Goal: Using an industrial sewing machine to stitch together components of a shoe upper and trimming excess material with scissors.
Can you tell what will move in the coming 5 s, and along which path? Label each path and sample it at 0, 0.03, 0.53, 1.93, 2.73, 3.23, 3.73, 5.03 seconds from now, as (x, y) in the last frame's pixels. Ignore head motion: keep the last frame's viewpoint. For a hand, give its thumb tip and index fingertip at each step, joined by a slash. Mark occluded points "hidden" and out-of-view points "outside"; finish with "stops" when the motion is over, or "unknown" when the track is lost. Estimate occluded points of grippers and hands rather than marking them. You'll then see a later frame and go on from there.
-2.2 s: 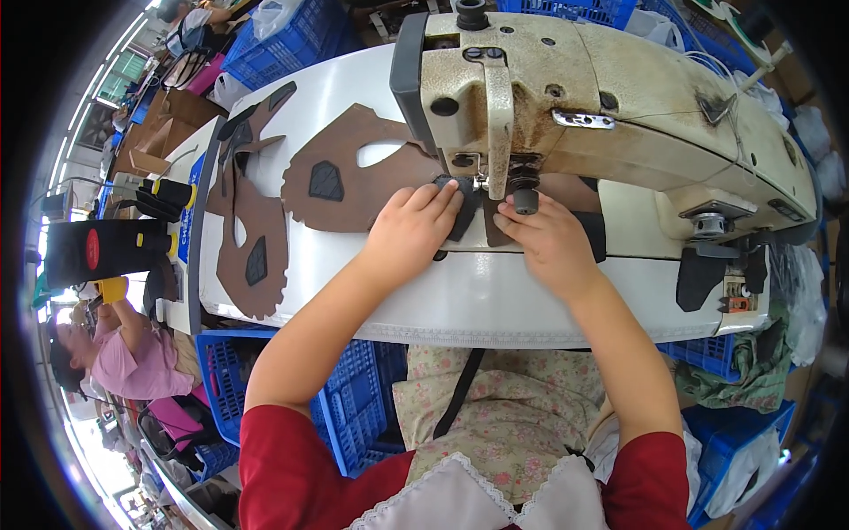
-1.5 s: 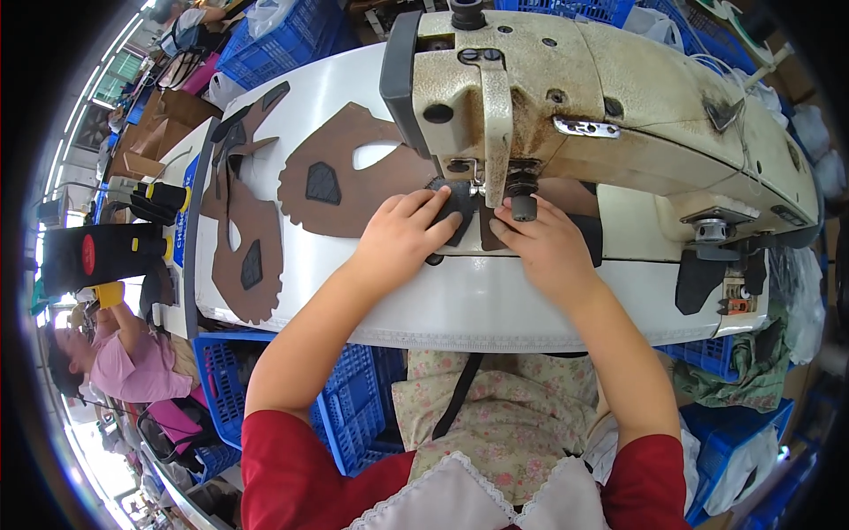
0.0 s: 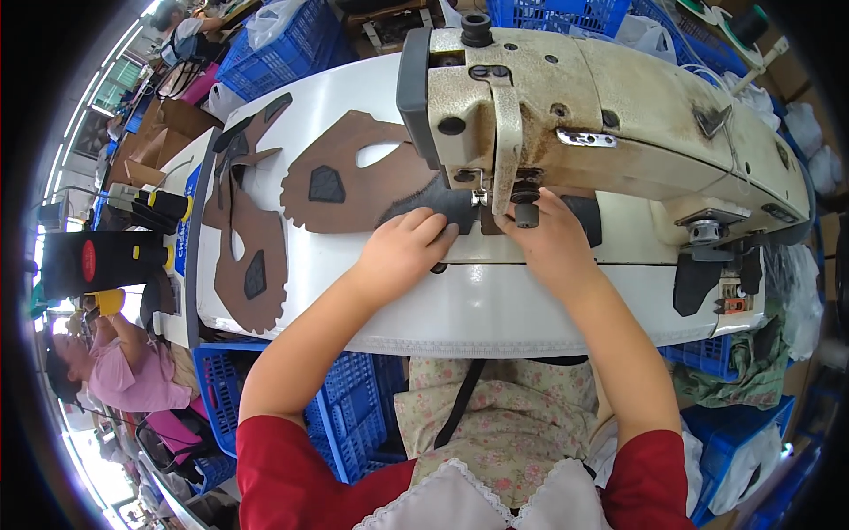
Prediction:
brown leather shoe upper with black patches: (422, 185) (422, 186) (419, 181) (412, 171) (400, 161) (398, 163) (398, 162) (390, 167)
gray sewing machine handwheel: (800, 223) (800, 223) (800, 223) (800, 223) (800, 223) (800, 223) (800, 223) (789, 200)
left hand: (432, 253)/(453, 233) (433, 252)/(455, 231) (434, 243)/(451, 221) (450, 224)/(459, 207) stops
right hand: (515, 233)/(506, 226) (516, 232)/(506, 226) (507, 235)/(500, 226) (511, 224)/(508, 218) (511, 216)/(512, 219) (507, 214)/(512, 222) (507, 213)/(512, 221) (798, 161)/(795, 183)

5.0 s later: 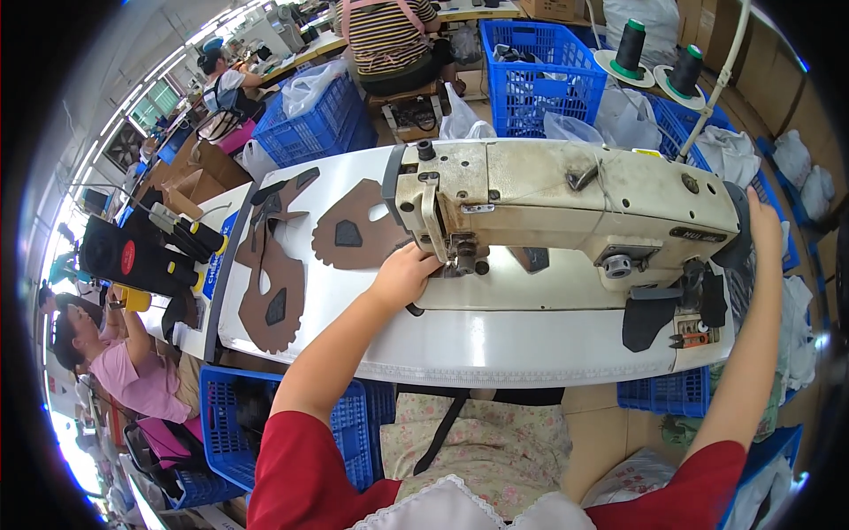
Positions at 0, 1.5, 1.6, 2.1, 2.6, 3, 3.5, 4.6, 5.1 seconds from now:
brown leather shoe upper with black patches: (389, 235) (363, 237) (361, 237) (379, 237) (393, 247) (400, 246) hidden (365, 226) (357, 226)
orange-handled thread scissors: (691, 339) (683, 339) (682, 339) (698, 328) (444, 287) (407, 261) (427, 288) (418, 267) (491, 335)
left hand: (424, 272)/(442, 262) (419, 252)/(427, 242) (416, 251)/(423, 242) (423, 268)/(424, 259) (444, 277)/(438, 251) (456, 274)/(445, 244) unknown
right hand: (748, 186)/(752, 209) (686, 345)/(685, 334) (685, 345)/(685, 335) (691, 337)/(692, 333) (424, 298)/(429, 280) (403, 250)/(445, 214) (421, 271)/(428, 251) (428, 239)/(421, 249) (482, 343)/(485, 328)

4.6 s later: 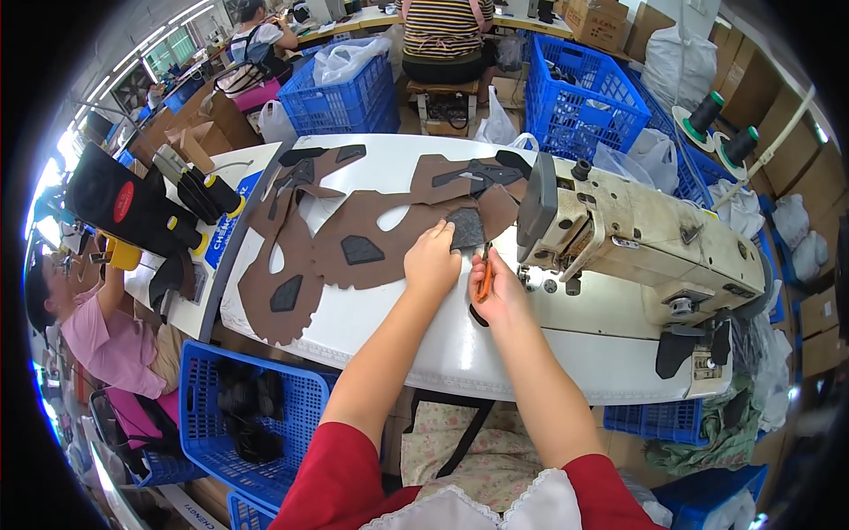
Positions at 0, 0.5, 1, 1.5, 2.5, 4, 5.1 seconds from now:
brown leather shoe upper with black patches: (427, 219) (417, 217) (387, 228) (380, 230) (367, 236) (280, 320) (516, 399)
orange-handled thread scissors: (486, 274) (575, 357) (700, 377) stops
black fabric panel: (720, 343) (720, 343) (720, 343) (722, 334) (723, 333) (476, 448) (570, 372)
left hand: (451, 252)/(449, 225) (435, 252)/(444, 228) (424, 249)/(430, 226) (424, 252)/(431, 233) (423, 250)/(426, 228) (528, 473)/(516, 420) (509, 323)/(501, 290)
right hand: (494, 247)/(484, 255) (554, 362)/(554, 347) (697, 382)/(697, 369) (706, 346)/(725, 341) (709, 343)/(730, 340) (498, 467)/(502, 452) (576, 365)/(578, 369)

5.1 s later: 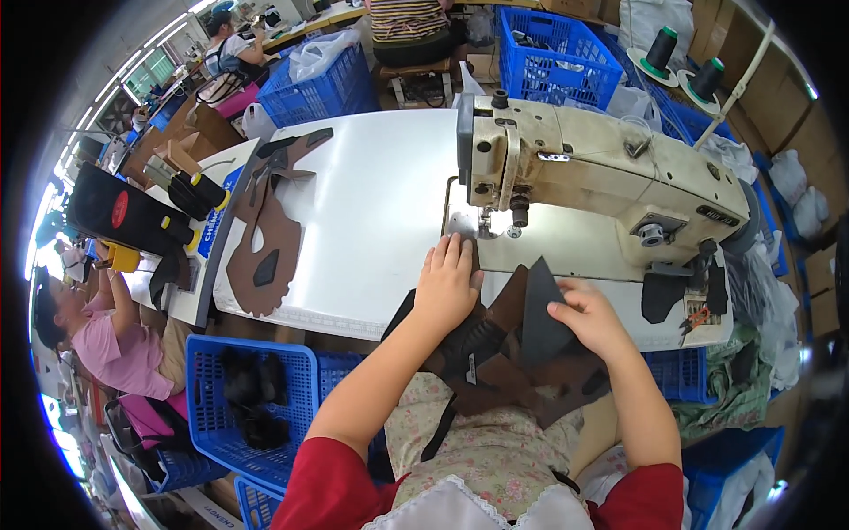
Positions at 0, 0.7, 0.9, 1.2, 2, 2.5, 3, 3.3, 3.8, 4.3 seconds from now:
brown leather shoe upper with black patches: (494, 351) (487, 351) (484, 353) (481, 350) (482, 350) (486, 350) (486, 346) (483, 342) (483, 339) (482, 332)
black fabric panel: (541, 315) (508, 269) (507, 266) (502, 267) (481, 264) (498, 260) (499, 257) (498, 253) (496, 249) (496, 245)
left hand: (478, 273)/(466, 241) (476, 272)/(480, 242) (476, 272)/(480, 242) (476, 271)/(481, 241) (457, 278)/(457, 249) (474, 270)/(477, 243) (475, 270)/(479, 242) (476, 261)/(480, 236) (476, 260)/(477, 234) (477, 254)/(478, 227)
right hand: (546, 307)/(552, 314) (496, 293)/(503, 266) (502, 287)/(505, 263) (499, 290)/(499, 267) (487, 290)/(483, 268) (503, 287)/(500, 264) (501, 288)/(499, 264) (501, 282)/(499, 259) (499, 277)/(498, 256) (499, 273)/(497, 250)

